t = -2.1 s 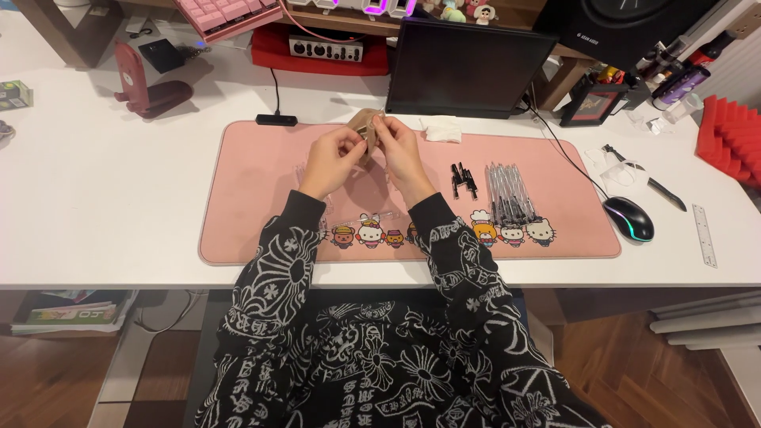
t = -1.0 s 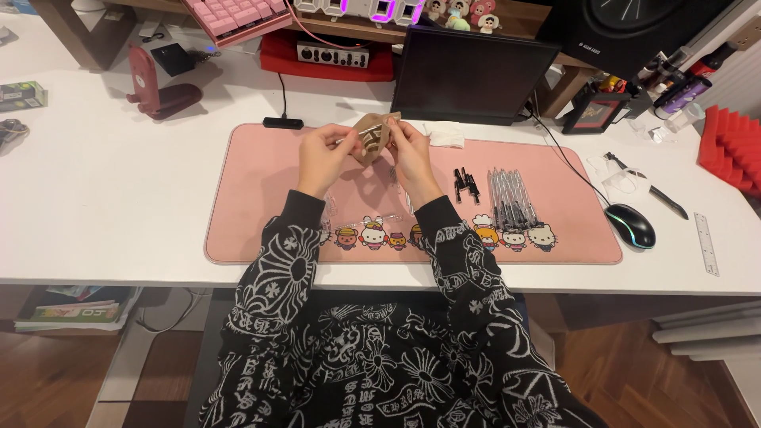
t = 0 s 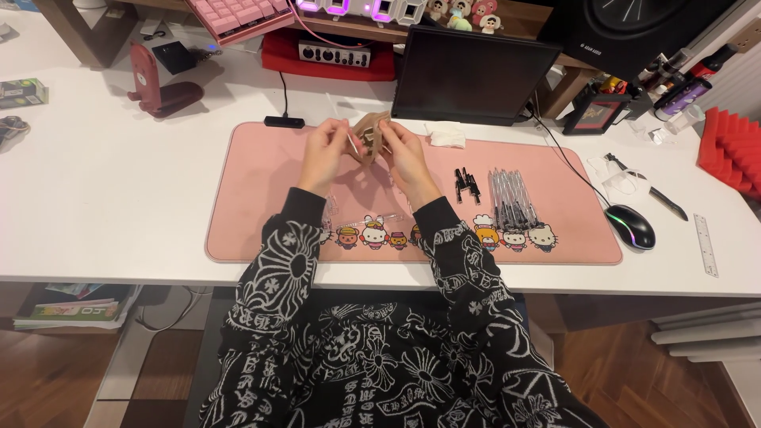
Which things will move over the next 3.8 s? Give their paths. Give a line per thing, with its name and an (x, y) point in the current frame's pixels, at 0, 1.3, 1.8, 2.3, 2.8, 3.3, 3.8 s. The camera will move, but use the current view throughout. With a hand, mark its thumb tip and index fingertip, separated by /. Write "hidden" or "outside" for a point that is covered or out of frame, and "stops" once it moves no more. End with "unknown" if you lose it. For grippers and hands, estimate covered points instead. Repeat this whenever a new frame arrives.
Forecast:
thin white pen refill: (346, 131) (376, 132) (377, 128) (377, 130) (382, 135) (383, 135) (376, 122)
left hand: (347, 119)/(355, 132) (371, 152)/(371, 148) (369, 148)/(369, 146) (369, 150)/(369, 148) (375, 156)/(374, 153) (376, 158)/(375, 155) (368, 142)/(369, 141)
right hand: (379, 120)/(373, 123) (378, 124)/(371, 128) (371, 129)/(369, 134) (373, 127)/(369, 132) (386, 121)/(380, 123) (388, 119)/(383, 121) (402, 115)/(397, 121)

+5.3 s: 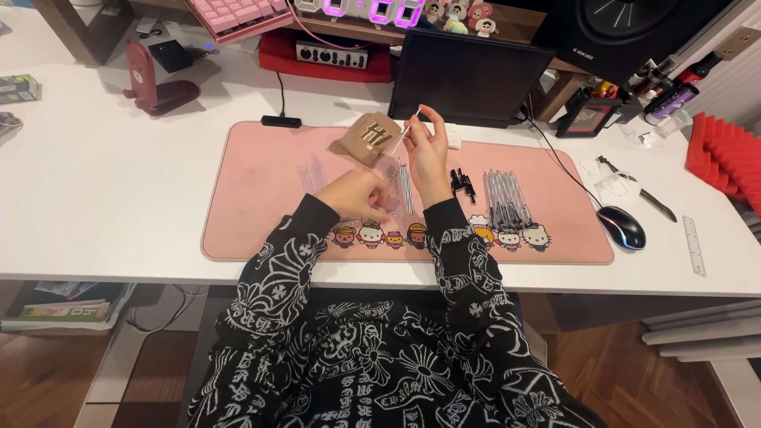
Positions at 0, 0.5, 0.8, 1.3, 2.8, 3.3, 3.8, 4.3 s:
thin white pen refill: (404, 133) (407, 133) (409, 133) (412, 132) (410, 131) (408, 131) (398, 136) (387, 145)
clear plastic pen barrel: (368, 219) (368, 219) (374, 213) (374, 213) (370, 184) stops
left hand: (387, 223)/(381, 206) (386, 221)/(381, 211) (385, 215)/(382, 209) (386, 216)/(380, 209) (384, 166)/(385, 161) (383, 163)/(384, 159) (381, 162)/(386, 156) (381, 162)/(386, 154)
right hand: (415, 118)/(423, 107) (421, 117)/(428, 108) (422, 116)/(430, 108) (424, 115)/(432, 107) (426, 116)/(436, 104) (423, 117)/(434, 104) (411, 121)/(420, 106) (402, 124)/(406, 115)

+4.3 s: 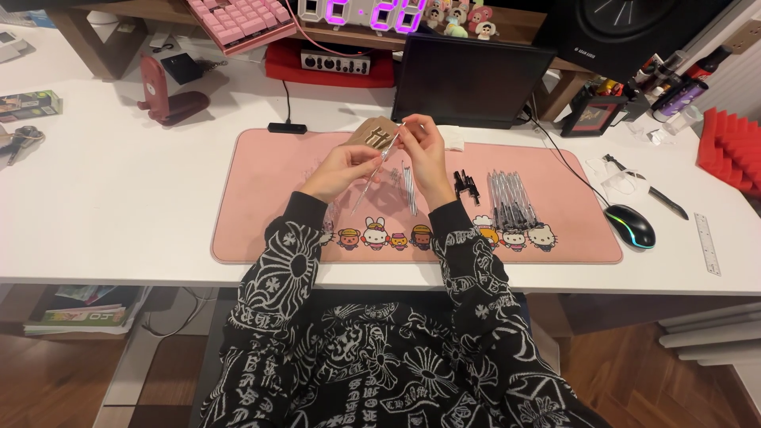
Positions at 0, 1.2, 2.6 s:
thin white pen refill: (388, 149) (375, 165) (370, 167)
right hand: (402, 128)/(406, 119) (387, 137)/(384, 136) (386, 137)/(378, 133)

